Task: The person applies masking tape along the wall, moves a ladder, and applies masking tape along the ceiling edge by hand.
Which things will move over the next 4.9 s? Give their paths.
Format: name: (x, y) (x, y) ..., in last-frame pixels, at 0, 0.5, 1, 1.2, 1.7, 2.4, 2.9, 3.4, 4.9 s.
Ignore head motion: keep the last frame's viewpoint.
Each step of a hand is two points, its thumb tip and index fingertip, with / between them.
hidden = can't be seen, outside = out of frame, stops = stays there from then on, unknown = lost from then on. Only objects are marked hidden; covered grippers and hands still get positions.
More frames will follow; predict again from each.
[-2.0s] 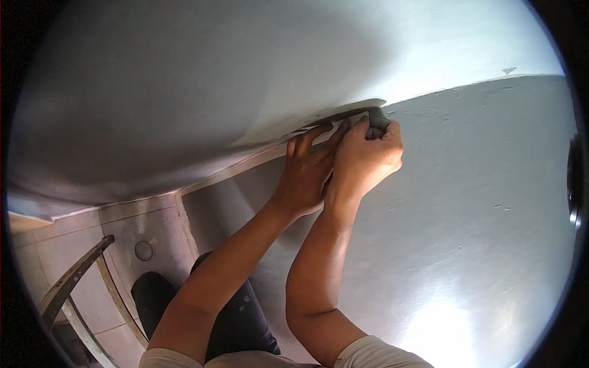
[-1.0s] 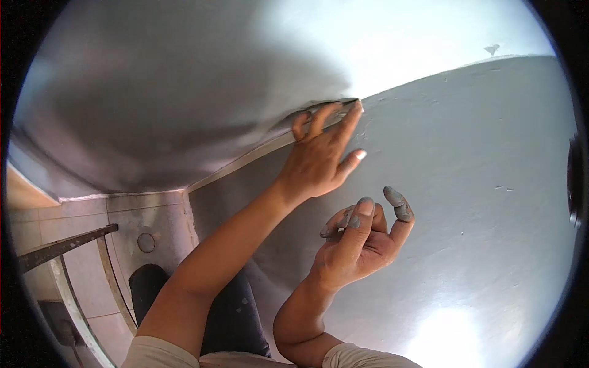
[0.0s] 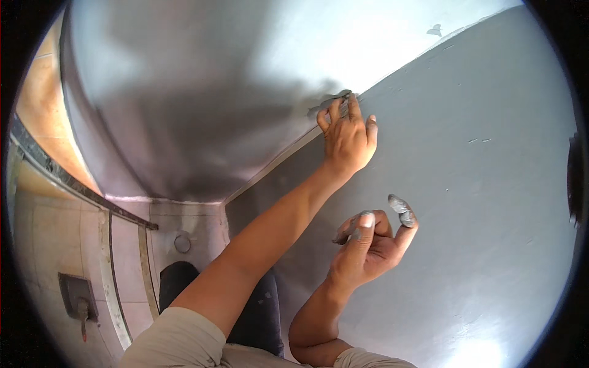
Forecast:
roll of masking tape: (182, 243) (182, 243) (182, 243) (182, 243) (184, 242) (180, 249) (176, 256) (194, 298) hidden
left hand: (370, 119)/(350, 97) (305, 160)/(296, 136) (266, 182)/(261, 170) (229, 208)/(219, 199) (186, 250)/(184, 243) (186, 246)/(182, 243) (182, 257)/(177, 254) (201, 295)/(189, 289) unknown
right hand: (369, 210)/(392, 198) (366, 216)/(381, 205) (343, 211)/(366, 201) (339, 209)/(360, 198) (230, 216)/(244, 203) (203, 231)/(211, 214) (201, 252)/(207, 241) (203, 277)/(211, 275) unknown

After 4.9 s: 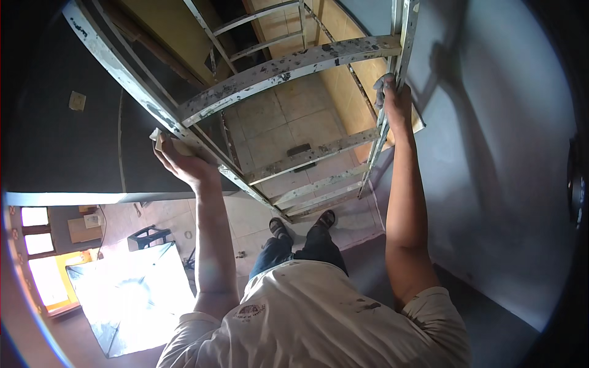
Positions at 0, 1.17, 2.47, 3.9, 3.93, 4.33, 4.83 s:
roll of masking tape: (168, 144) (151, 141) (149, 193) (445, 193) (447, 192) (478, 184) (496, 173)
paint-spattered metal stepladder: (276, 78) (283, 66) (318, 79) (323, 64) stops
left hand: (160, 139)/(161, 128) (149, 146)/(148, 138) (176, 179)/(149, 204) (439, 193)/(421, 159) (441, 191)/(426, 155) (460, 187)/(462, 149) (479, 176)/(484, 144)
right hand: (383, 74)/(375, 86) (382, 84)/(383, 100) (361, 119)/(369, 120) (443, 152)/(441, 156) (444, 151)/(442, 155) (457, 161)/(455, 155) (478, 156)/(478, 156)

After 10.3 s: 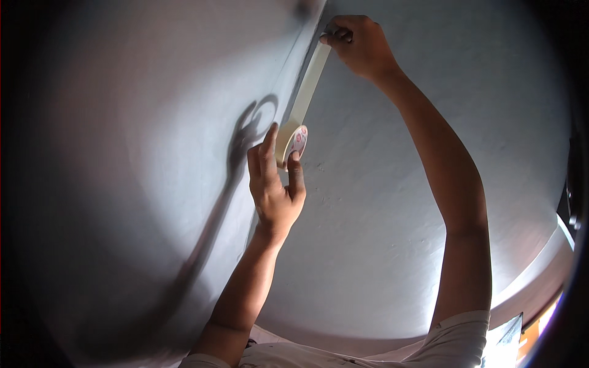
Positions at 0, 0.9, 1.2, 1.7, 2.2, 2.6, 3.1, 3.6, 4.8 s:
roll of masking tape: (292, 145) (277, 110) (268, 107) (297, 123) (297, 109) (294, 99) (296, 96) (296, 96) (301, 98)
left hand: (294, 152)/(282, 132) (291, 150)/(267, 127) (280, 155)/(266, 133) (295, 145)/(298, 101) (304, 138)/(297, 107) (306, 129)/(292, 109) (304, 126)/(292, 114) (303, 127)/(292, 117) (309, 124)/(306, 123)
right hand: (322, 39)/(328, 37) (303, 24)/(303, 17) (300, 22)/(299, 14) (334, 25)/(332, 20) (329, 21)/(330, 15) (329, 25)/(331, 20) (330, 23)/(331, 16) (328, 23)/(327, 17) (336, 23)/(337, 17)

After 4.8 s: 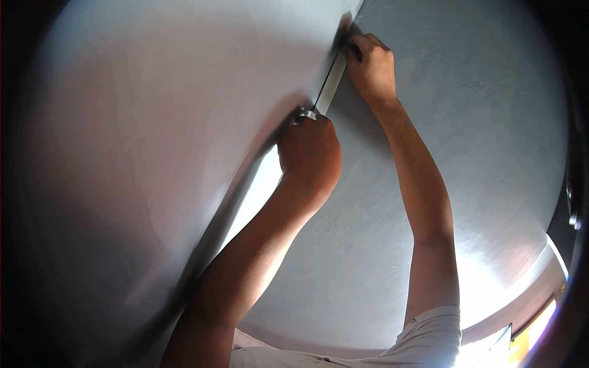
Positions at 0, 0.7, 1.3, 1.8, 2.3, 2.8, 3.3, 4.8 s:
roll of masking tape: (310, 116) (310, 117) (306, 117) (312, 118) (309, 119) (304, 121) (309, 117) (330, 120)
left hand: (316, 141)/(314, 140) (317, 141)/(315, 141) (313, 141)/(311, 140) (319, 140)/(316, 138) (318, 141)/(315, 139) (312, 142)/(310, 138) (311, 144)/(317, 122) (336, 160)/(313, 149)
right hand: (348, 48)/(349, 42) (349, 49)/(350, 44) (344, 48)/(349, 41) (363, 54)/(365, 41) (341, 81)/(349, 52) (325, 104)/(334, 64) (336, 123)/(323, 94) (356, 116)/(355, 75)

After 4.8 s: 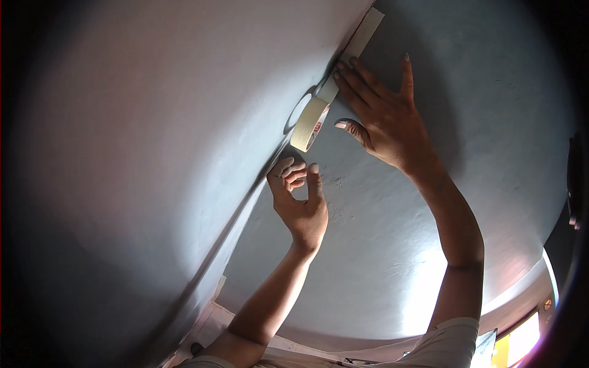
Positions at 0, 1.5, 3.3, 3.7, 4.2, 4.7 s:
roll of masking tape: (309, 125) (303, 136) (307, 150) (306, 156) (317, 161) (317, 156)
left hand: (312, 169)/(288, 156) (300, 144)/(308, 154) (307, 156)/(310, 160) (308, 169)/(308, 160) (323, 183)/(303, 167) (316, 176)/(314, 178)
right hand: (337, 123)/(339, 78) (336, 130)/(339, 83) (346, 134)/(354, 91) (345, 131)/(353, 84) (348, 136)/(351, 88) (349, 106)/(356, 60)

